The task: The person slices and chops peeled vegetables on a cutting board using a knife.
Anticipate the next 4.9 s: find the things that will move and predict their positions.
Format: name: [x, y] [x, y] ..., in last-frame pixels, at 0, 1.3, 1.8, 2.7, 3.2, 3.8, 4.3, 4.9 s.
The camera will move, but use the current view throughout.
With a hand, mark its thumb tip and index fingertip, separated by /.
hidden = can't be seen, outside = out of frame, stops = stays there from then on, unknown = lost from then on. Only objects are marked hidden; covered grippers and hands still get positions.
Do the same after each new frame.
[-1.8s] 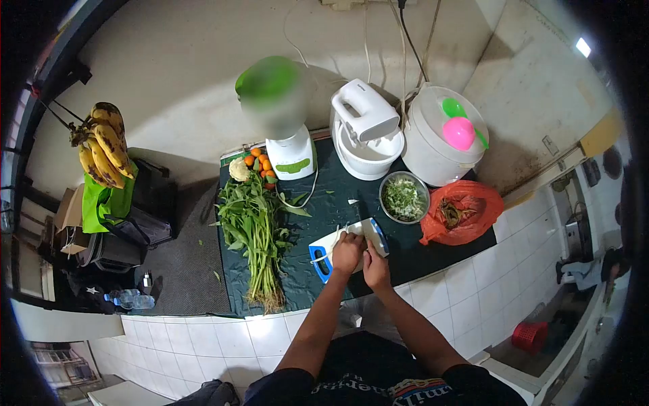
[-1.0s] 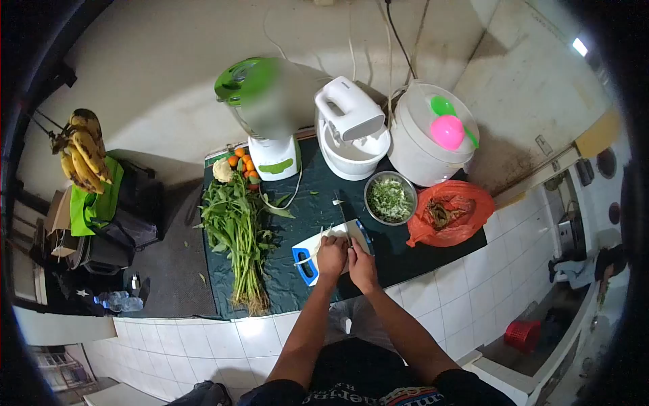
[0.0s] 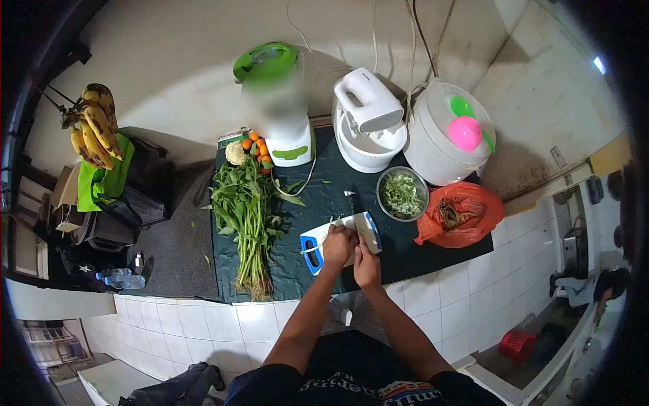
kitchen knife with black handle: [356, 224] [355, 219] [355, 219] [371, 231] [353, 237] [363, 239] [366, 231] [357, 237]
left hand: [354, 237]/[353, 234] [353, 237]/[350, 236] [353, 236]/[351, 236] [354, 248]/[358, 240] [352, 273]/[357, 257] [361, 247]/[372, 226] [356, 262]/[379, 241] [357, 253]/[374, 234]
right hand: [358, 248]/[362, 235] [357, 241]/[360, 228] [358, 239]/[360, 225] [372, 250]/[373, 239] [365, 263]/[376, 240] [376, 258]/[384, 235] [383, 255]/[389, 238] [376, 258]/[381, 241]

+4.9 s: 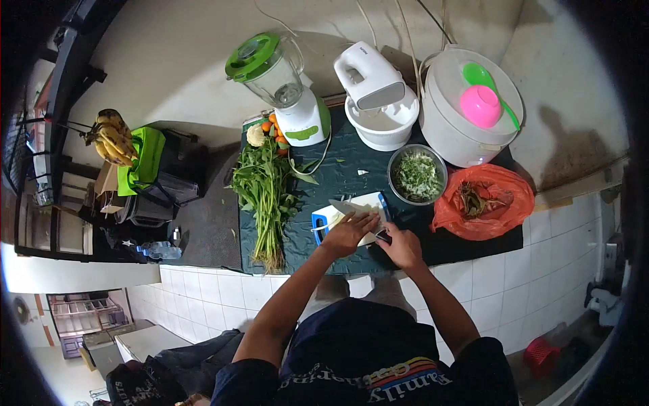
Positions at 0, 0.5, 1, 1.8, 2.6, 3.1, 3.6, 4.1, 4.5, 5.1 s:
kitchen knife with black handle: [360, 218] [357, 220] [361, 219] [364, 225] [374, 237] [377, 225] [370, 225] [370, 222] [367, 212] [365, 207]
pale peeled vegetable: [348, 221] [348, 221] [348, 221] [348, 221] [348, 221] [356, 217] [353, 219] [358, 214] stops
left hand: [359, 235]/[378, 217] [359, 245]/[377, 228] [345, 246]/[364, 228] [324, 202]/[323, 198] [347, 206]/[346, 200] [352, 225]/[352, 220] [352, 230]/[355, 222] [359, 224]/[360, 220] stops
right hand: [379, 242]/[386, 224] [375, 244]/[385, 217] [377, 248]/[386, 223] [383, 249]/[389, 231] [385, 259]/[393, 253] [385, 249]/[394, 242] [376, 250]/[385, 242] [379, 249]/[383, 238] [376, 242]/[377, 228] [372, 235]/[374, 221]

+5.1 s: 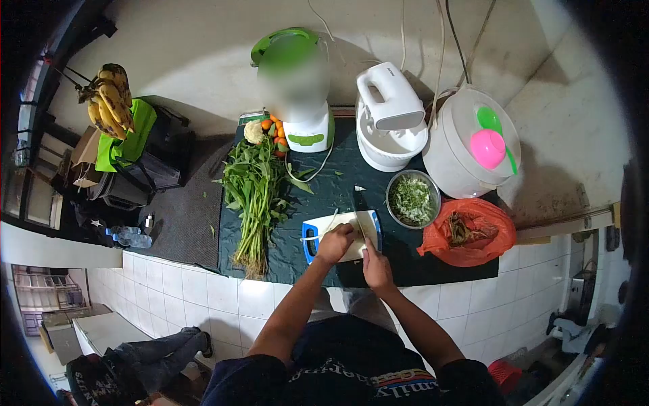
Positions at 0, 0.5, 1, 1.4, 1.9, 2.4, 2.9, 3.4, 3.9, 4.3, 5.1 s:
right hand: [365, 252]/[368, 238] [363, 255]/[368, 233] [360, 255]/[366, 235] [359, 254]/[366, 235] [359, 248]/[366, 233] [359, 245]/[365, 233] stops

